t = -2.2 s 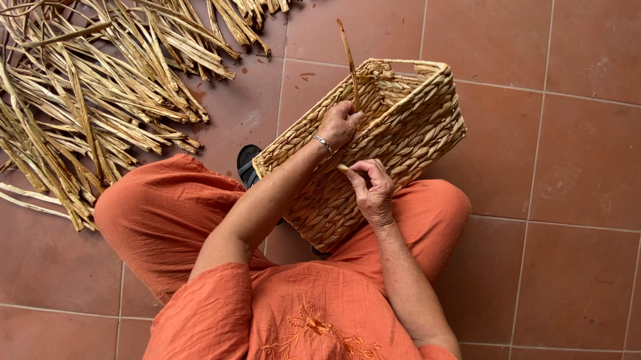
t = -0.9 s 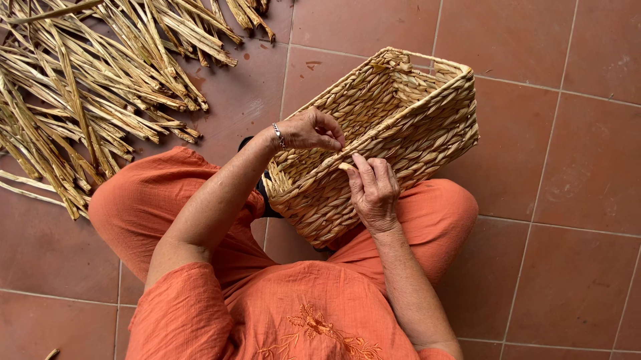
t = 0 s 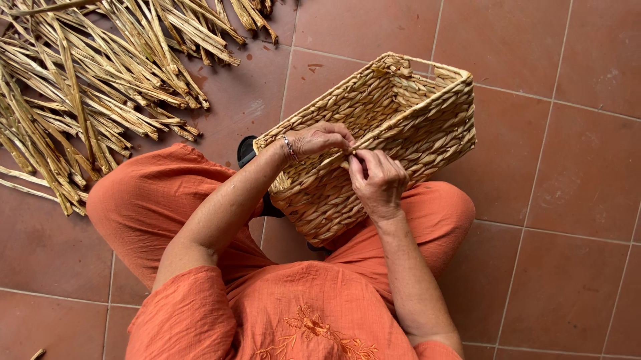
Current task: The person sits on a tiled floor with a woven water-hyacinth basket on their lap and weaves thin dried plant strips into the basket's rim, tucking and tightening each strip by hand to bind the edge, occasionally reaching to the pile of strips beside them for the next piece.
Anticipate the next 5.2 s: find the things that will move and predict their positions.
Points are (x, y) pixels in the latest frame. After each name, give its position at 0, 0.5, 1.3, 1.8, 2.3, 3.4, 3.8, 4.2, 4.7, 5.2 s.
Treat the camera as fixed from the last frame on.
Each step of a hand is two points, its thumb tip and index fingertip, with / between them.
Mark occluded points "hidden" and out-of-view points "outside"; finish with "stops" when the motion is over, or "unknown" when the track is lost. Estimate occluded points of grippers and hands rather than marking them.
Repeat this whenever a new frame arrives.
dried plant strip: hidden (367, 166) (405, 165) (415, 147) (424, 185) (358, 163) (357, 156) (349, 152) hidden hidden
left hand: (353, 145)/(356, 148) (346, 160)/(338, 130) (347, 158)/(351, 140) (341, 173)/(350, 152) (348, 157)/(344, 148) (351, 158)/(347, 158) (345, 153)/(348, 155) (343, 149)/(350, 151) (344, 151)/(352, 147) (349, 147)/(350, 148)
right hand: (353, 156)/(358, 154) (403, 184)/(402, 185) (497, 181)/(485, 190) (485, 157)/(503, 148) (361, 175)/(360, 170) (360, 167)/(363, 165) (357, 160)/(368, 155) (352, 159)/(355, 151) (344, 166)/(350, 155) (349, 161)/(355, 152)

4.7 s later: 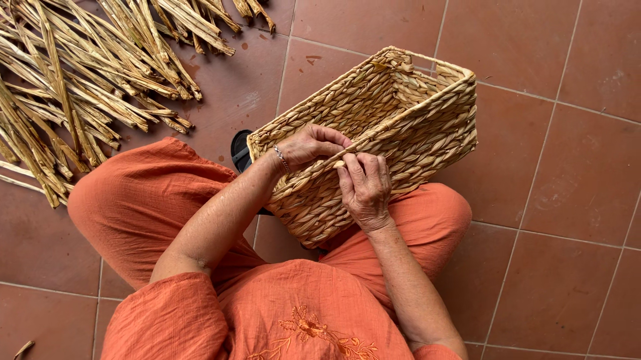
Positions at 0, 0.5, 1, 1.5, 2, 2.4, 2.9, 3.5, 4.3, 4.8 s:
woven rectangular basket: (368, 142) (369, 141) (368, 142) (369, 142) (368, 142) (370, 138) (362, 138) (380, 149) (371, 153) (364, 144)
dried plant strip: hidden hidden hidden (408, 186) (371, 164) (375, 159) (377, 182) stops
left hand: (341, 149)/(349, 145) (347, 145)/(348, 146) (359, 139)/(359, 140) (345, 153)/(347, 141) (363, 157)/(357, 145) (381, 155)/(375, 144) (241, 52)/(240, 46) (239, 42)/(232, 28) (199, 56)/(174, 20) (219, 41)/(216, 25)
right hand: (341, 167)/(347, 155) (346, 161)/(353, 153) (356, 165)/(362, 152) (359, 161)/(351, 145) (379, 141)/(386, 123) (375, 136)/(376, 125) (375, 150)/(383, 133) (402, 179)/(410, 164) (402, 163)/(407, 153) (395, 151)/(397, 140)

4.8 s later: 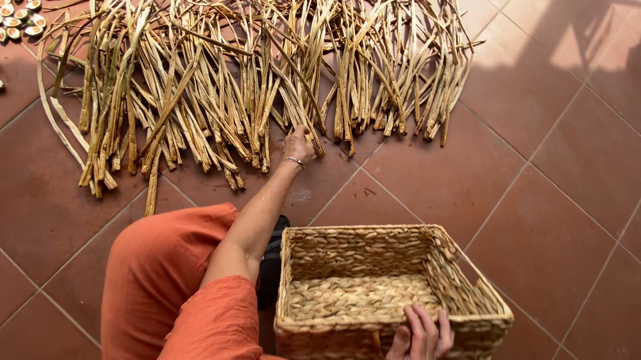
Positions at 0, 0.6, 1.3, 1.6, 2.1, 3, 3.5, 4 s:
woven rectangular basket: (381, 295) outside (391, 309) (392, 305) (398, 310) (393, 302) stops
dried plant strip: (377, 340) (377, 340) (370, 341) (364, 330) (372, 344) outside (367, 346) (367, 347)
long dried plant strip with curled tip: hidden outside outside outside (453, 353) (439, 339) (450, 350) (452, 356)
left hand: (308, 141)/(313, 130) outside/(472, 348) (358, 304)/(365, 293) (360, 309)/(369, 294) (364, 306)/(366, 295) (364, 305)/(370, 298) (366, 310)/(375, 302) (365, 313)/(382, 301)
right hand: (407, 322)/(411, 311) outside (409, 344)/(412, 340) (386, 328)/(392, 327) (376, 315)/(385, 317) (408, 359)/(424, 358) (378, 329)/(382, 322) (377, 332)/(380, 326)

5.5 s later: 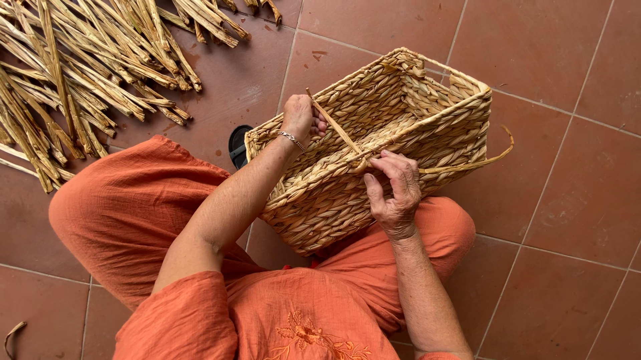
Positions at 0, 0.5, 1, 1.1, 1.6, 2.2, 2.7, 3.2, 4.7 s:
dried plant strip: (335, 125) (375, 86) (372, 80) (361, 84) (354, 90) (355, 82) (383, 89) (397, 81) hidden
left hand: (311, 97)/(324, 105) (366, 140)/(364, 145) (359, 152)/(364, 141) (352, 158)/(362, 141) (352, 147)/(357, 143) (361, 138)/(358, 140) (371, 135)/(368, 134) (375, 125)/(383, 110) (371, 136)/(366, 139)
right hand: (368, 172)/(374, 162) (359, 171)/(366, 161) (376, 160)/(375, 155) (375, 159)/(374, 154) (356, 172)/(361, 162) (355, 167)/(356, 162) (378, 166)/(382, 154) (382, 164)/(384, 153) (376, 152)/(386, 147)

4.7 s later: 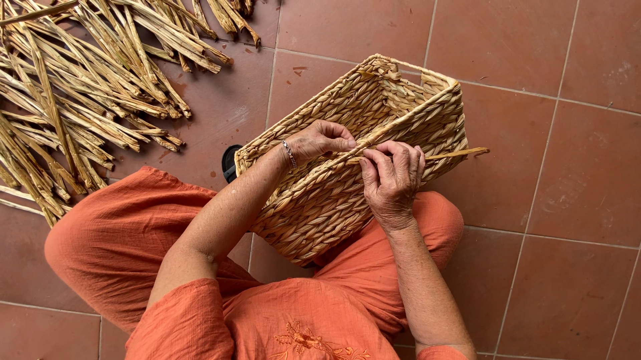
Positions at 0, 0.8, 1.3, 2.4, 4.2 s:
dried plant strip: hidden hidden (361, 171) (400, 141) (424, 142)
long dried plant strip with curled tip: (436, 156) (439, 154) (421, 153) (420, 153) (481, 200)
left hand: (355, 143)/(351, 146) (355, 155)/(355, 148) (356, 160)/(351, 138) (342, 166)/(342, 156) (366, 149)/(359, 149)
right hand: (359, 157)/(368, 152) (363, 155)/(368, 156) (389, 193)/(381, 197) (399, 139)/(402, 134) outside

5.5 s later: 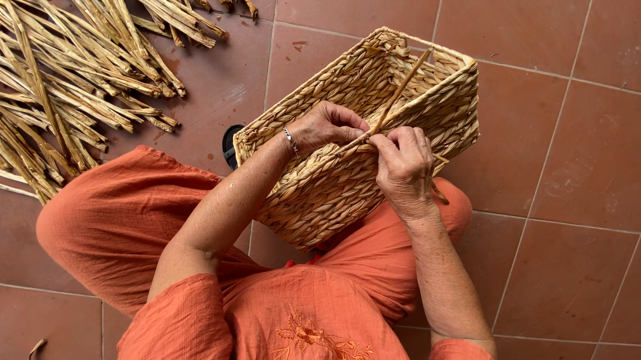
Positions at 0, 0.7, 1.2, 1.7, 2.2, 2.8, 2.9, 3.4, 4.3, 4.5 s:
dried plant strip: (403, 88) (401, 101) (415, 104) (425, 112) (396, 154) (410, 156) (408, 156) (401, 173) (391, 144) (393, 143)
long dried plant strip with curled tip: (438, 188) (434, 192) (413, 177) (395, 165) (379, 153) (334, 120) (336, 120) (335, 84) (334, 80) (346, 79)
left hand: (361, 132)/(367, 128) (364, 136)/(371, 130) (364, 137)/(371, 131) (368, 136)/(374, 131) (341, 122)/(347, 126) (280, 98)/(273, 116) (314, 114)/(304, 138) (352, 98)/(361, 113) (354, 94)/(358, 103) (358, 103)/(364, 107)
right hand: (380, 142)/(374, 135) (375, 140)/(377, 137) (374, 143)/(377, 139) (374, 141)/(378, 137) (399, 139)/(406, 129) (391, 153)/(394, 138) (389, 149)/(390, 137) (379, 157)/(386, 133) (381, 147)/(382, 136) (381, 145)/(386, 133)

